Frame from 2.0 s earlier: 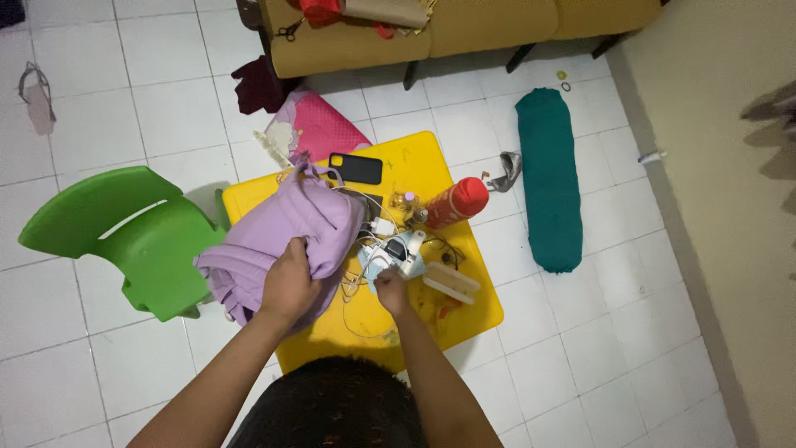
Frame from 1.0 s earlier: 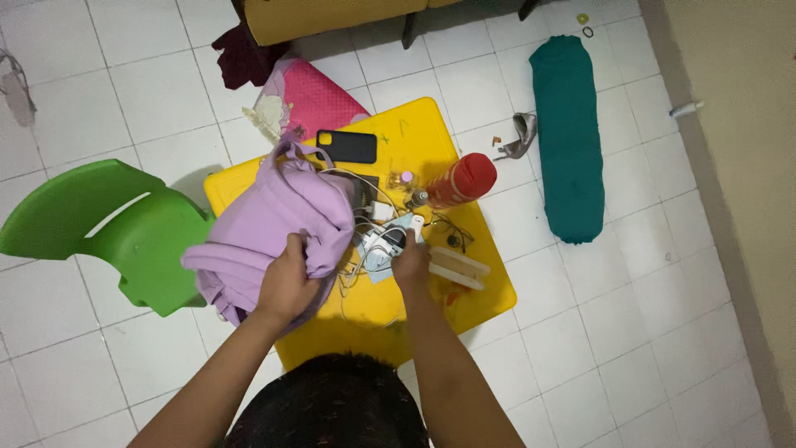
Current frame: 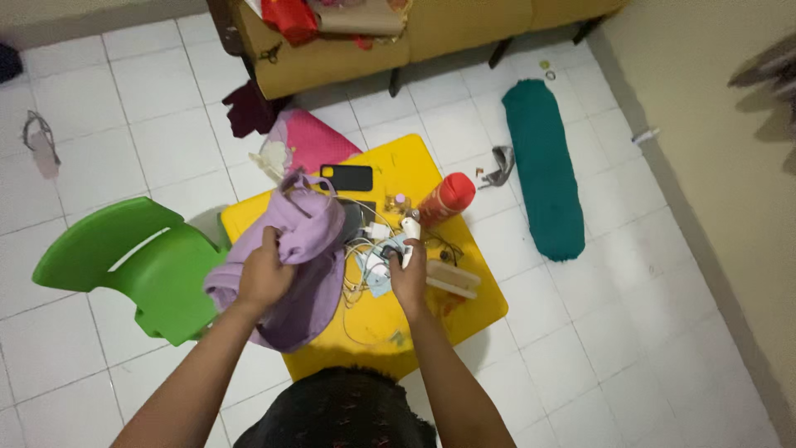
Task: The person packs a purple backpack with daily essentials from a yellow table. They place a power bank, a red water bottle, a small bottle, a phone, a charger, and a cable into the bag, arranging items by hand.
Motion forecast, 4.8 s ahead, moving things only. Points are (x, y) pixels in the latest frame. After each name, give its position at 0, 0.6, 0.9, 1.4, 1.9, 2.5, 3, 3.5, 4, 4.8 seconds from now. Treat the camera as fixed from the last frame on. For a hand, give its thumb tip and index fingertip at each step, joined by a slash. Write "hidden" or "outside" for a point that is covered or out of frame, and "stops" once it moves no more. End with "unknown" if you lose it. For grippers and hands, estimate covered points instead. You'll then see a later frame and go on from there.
purple backpack: (284, 264) (263, 259) (254, 256) (248, 249) (248, 247) (253, 247) (268, 259) (281, 261) (261, 264) (252, 288)
white power bank: (409, 239) (319, 229) (305, 253) (303, 262) (294, 261) hidden hidden hidden hidden hidden
left hand: (292, 257)/(280, 234) (225, 224)/(223, 203) (218, 219)/(214, 194) (204, 207)/(199, 181) (209, 212)/(206, 186) (219, 221)/(212, 195) (240, 242)/(236, 219) (233, 248)/(233, 228) (207, 236)/(205, 216) (161, 259)/(161, 239)
right hand: (393, 253)/(406, 241) (326, 248)/(335, 232) (317, 267)/(320, 254) (321, 258)/(320, 254) (297, 267)/(294, 251) (296, 263)/(298, 245) (333, 260)/(342, 244) (316, 252)/(327, 244) (307, 254)/(309, 256) (320, 261)/(317, 259)

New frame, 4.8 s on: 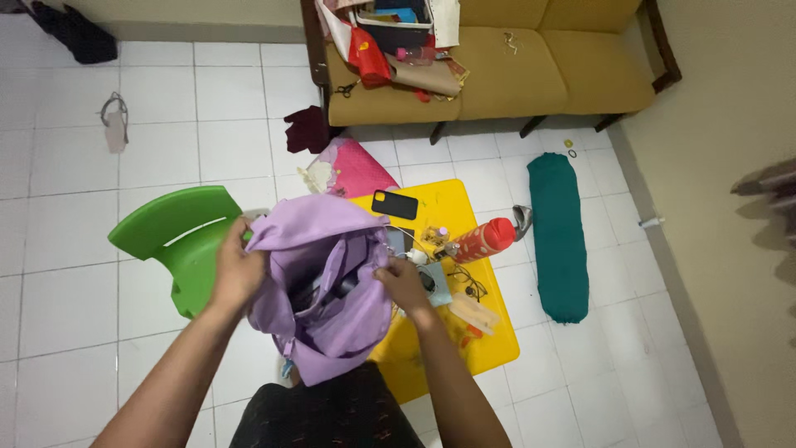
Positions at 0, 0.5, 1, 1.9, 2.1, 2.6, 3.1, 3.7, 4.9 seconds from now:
purple backpack: (321, 284) (340, 307) (344, 303) (359, 303) (360, 306) (370, 313) (373, 308) (380, 308) (363, 316)
red polka-dot water bottle: (483, 240) (483, 240) (483, 240) (483, 240) (483, 240) (483, 240) (480, 238) (467, 244) (464, 265)
left hand: (264, 242)/(267, 225) (279, 280)/(275, 276) (288, 282)/(281, 274) (346, 271)/(317, 223) (365, 287)/(353, 239) (388, 265)/(396, 245) (400, 271)/(418, 237) (405, 277)/(419, 242) (364, 269)/(363, 247)
right hand: (376, 274)/(372, 272) (379, 269)/(384, 274) (380, 269)/(391, 266) (396, 284)/(407, 268) (396, 288)/(410, 272) (427, 276)/(446, 253) (460, 254)/(486, 236) (451, 253)/(472, 232) (459, 279)/(499, 249)

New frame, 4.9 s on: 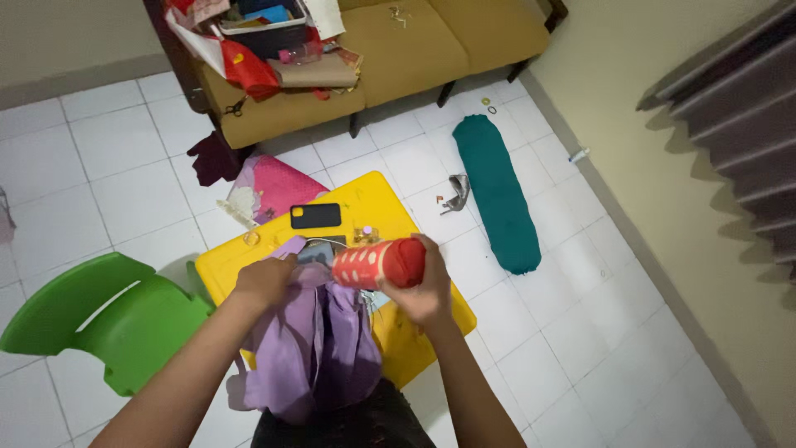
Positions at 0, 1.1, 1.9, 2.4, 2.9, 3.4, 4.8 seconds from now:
purple backpack: (307, 339) (281, 332) (280, 339) (280, 333) (277, 332) (280, 330) (265, 329)
red polka-dot water bottle: (379, 265) (293, 301) (307, 317) (314, 319) (322, 329) (327, 329) (320, 321)
left hand: (295, 290)/(289, 267) (266, 272)/(261, 244) (282, 299)/(292, 283) (288, 308)/(284, 283) (283, 312)/(279, 294) (299, 324)/(305, 302) (274, 345)/(263, 328)
right hand: (381, 279)/(415, 237) (304, 303)/(330, 260) (318, 332)/(332, 289) (319, 330)/(341, 289) (331, 338)/(351, 298) (334, 340)/(351, 300) (330, 332)/(345, 287)

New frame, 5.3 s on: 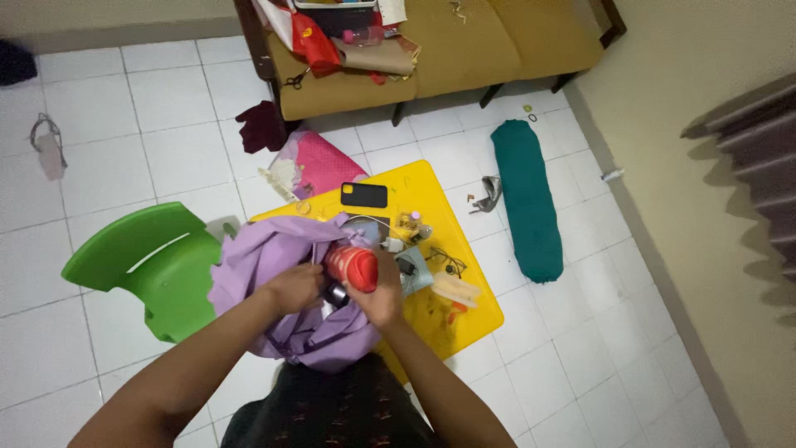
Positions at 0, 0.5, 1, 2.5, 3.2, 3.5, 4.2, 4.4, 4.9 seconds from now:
purple backpack: (296, 291) (299, 291) (290, 285) (299, 277) (312, 283) stops
red polka-dot water bottle: (352, 266) (347, 272) (348, 271) (341, 277) (341, 283) (335, 277) (342, 292) (328, 306) (328, 306)
left hand: (318, 308)/(313, 296) (326, 313)/(318, 298) (309, 255)/(312, 232) (259, 260)/(250, 251) (269, 249)/(263, 242) (277, 253)/(274, 246) (284, 265)/(277, 254) (280, 261)/(270, 252) (263, 254)/(260, 246)
right hand: (346, 284)/(370, 252) (351, 299)/(352, 263) (353, 293)/(352, 255) (354, 302)/(362, 265) (352, 309)/(356, 262) (333, 298)/(346, 257) (361, 279)/(371, 263) (364, 298)/(393, 271) (363, 300)/(368, 293)

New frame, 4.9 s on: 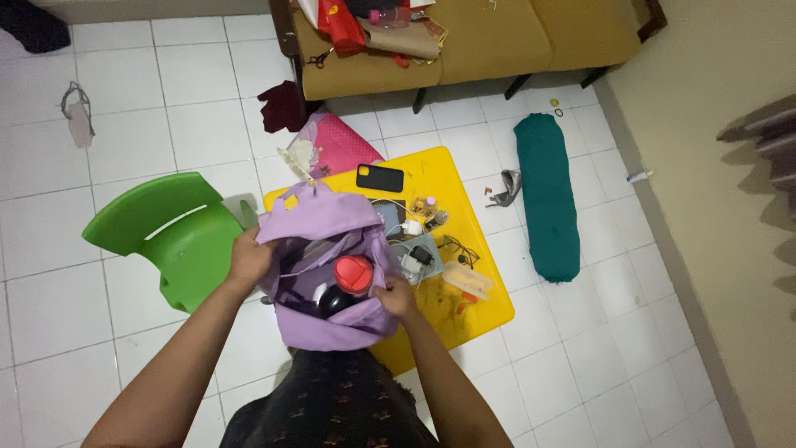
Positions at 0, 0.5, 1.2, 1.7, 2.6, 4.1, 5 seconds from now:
purple backpack: (330, 268) (330, 268) (345, 267) (337, 269) (342, 269) (349, 270) (351, 268)
left hand: (279, 237)/(277, 228) (283, 230)/(280, 222) (296, 237)/(285, 231) (296, 219)/(284, 222) (328, 232)/(284, 200) (371, 265)/(390, 228) (358, 233)/(363, 213)
right hand: (375, 289)/(380, 282) (382, 277)/(387, 261) (402, 280)/(406, 255) (385, 274)/(380, 284) (406, 281)/(408, 267) (426, 244)/(423, 235) (451, 217)/(453, 203)

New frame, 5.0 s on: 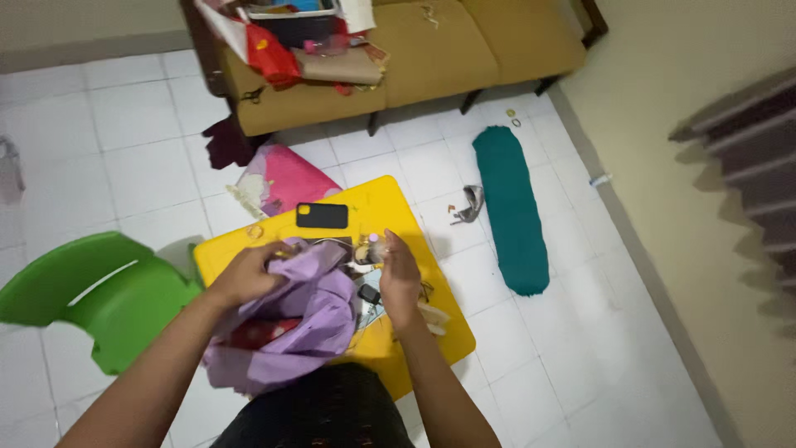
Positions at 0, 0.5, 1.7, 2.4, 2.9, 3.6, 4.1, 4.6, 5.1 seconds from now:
purple backpack: (284, 317) (262, 317) (264, 317) (269, 317) (274, 318) (281, 316) (283, 318) (278, 316) (268, 307)
small bottle with silver cap: (371, 254) (298, 299) hidden hidden hidden hidden hidden hidden hidden
small perfume bottle with pink cap: (369, 240) (369, 240) (369, 240) (369, 240) (369, 240) (369, 240) (368, 247) (371, 246) (346, 248)
left hand: (289, 278)/(296, 255) (248, 261)/(257, 240) (250, 267)/(260, 245) (280, 295)/(299, 231) (309, 321)/(328, 247) (322, 317)/(337, 259) (324, 321)/(339, 262) (316, 313)/(334, 259) (273, 260)/(277, 229)
right hand: (387, 251)/(388, 236) (330, 286)/(331, 276) (330, 301)/(328, 299) (336, 276)/(340, 278) (364, 268)/(369, 255) (365, 269)/(367, 243) (369, 263)/(368, 254) (369, 264)/(377, 257) (368, 264)/(374, 251)

